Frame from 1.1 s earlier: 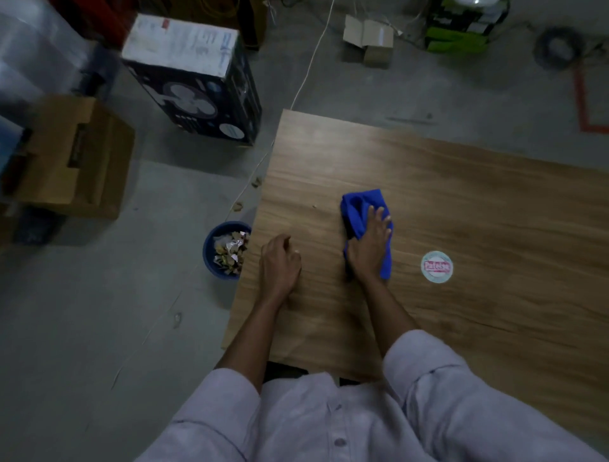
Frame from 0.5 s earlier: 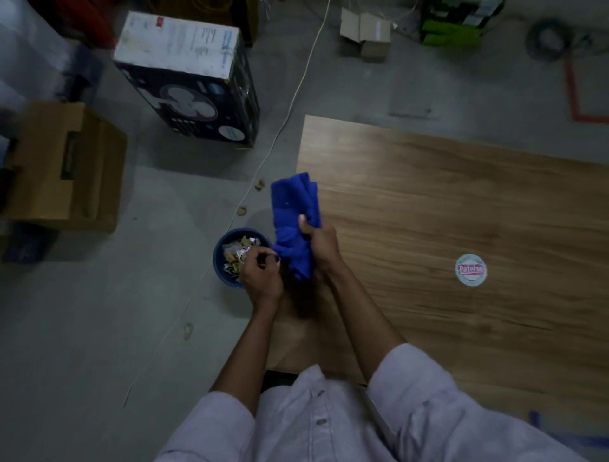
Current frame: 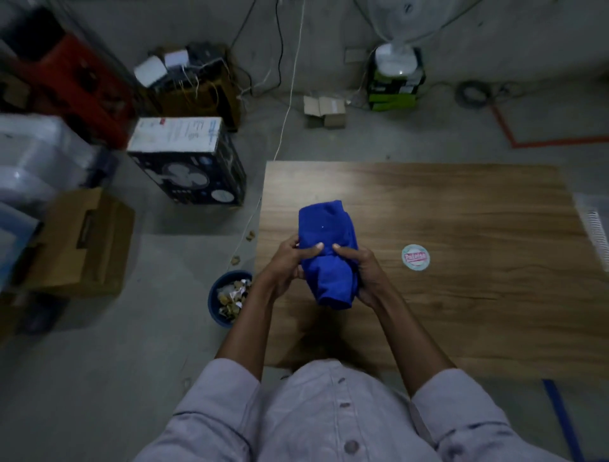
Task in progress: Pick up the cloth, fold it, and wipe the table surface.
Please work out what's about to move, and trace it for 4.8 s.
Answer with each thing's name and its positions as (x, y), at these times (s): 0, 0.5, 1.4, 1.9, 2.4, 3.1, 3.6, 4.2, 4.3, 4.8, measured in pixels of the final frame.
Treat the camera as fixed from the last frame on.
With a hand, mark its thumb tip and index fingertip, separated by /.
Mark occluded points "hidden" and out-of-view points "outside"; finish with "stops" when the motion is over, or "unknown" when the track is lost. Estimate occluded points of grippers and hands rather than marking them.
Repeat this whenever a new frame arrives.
blue cloth: (328, 253) (385, 281) (366, 267) (364, 276) (384, 285) (481, 303) (588, 333) outside outside outside
left hand: (325, 245)/(320, 238) (383, 299)/(379, 285) (356, 235)/(375, 247) (336, 231)/(370, 238) (380, 242)/(397, 255) (458, 257)/(448, 252) (590, 295)/(587, 315) outside outside outside
right hand: (328, 248)/(323, 241) (391, 253)/(391, 243) (354, 275)/(355, 257) (361, 246)/(372, 235) (400, 253)/(379, 247) (504, 333)/(503, 311) (586, 383)/(574, 353) outside outside outside

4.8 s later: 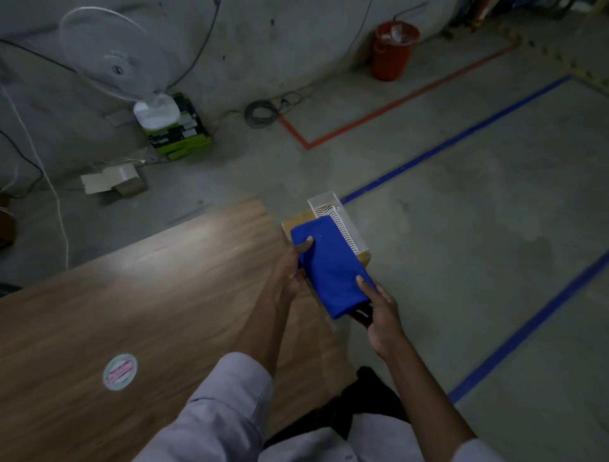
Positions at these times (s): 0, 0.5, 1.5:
blue cloth: (332, 266) (356, 214) (337, 221)
left hand: (318, 240)/(317, 241) (340, 198)/(336, 199) (347, 230)/(335, 211)
right hand: (354, 280)/(355, 273) (372, 227)/(376, 226) (348, 243)/(345, 230)

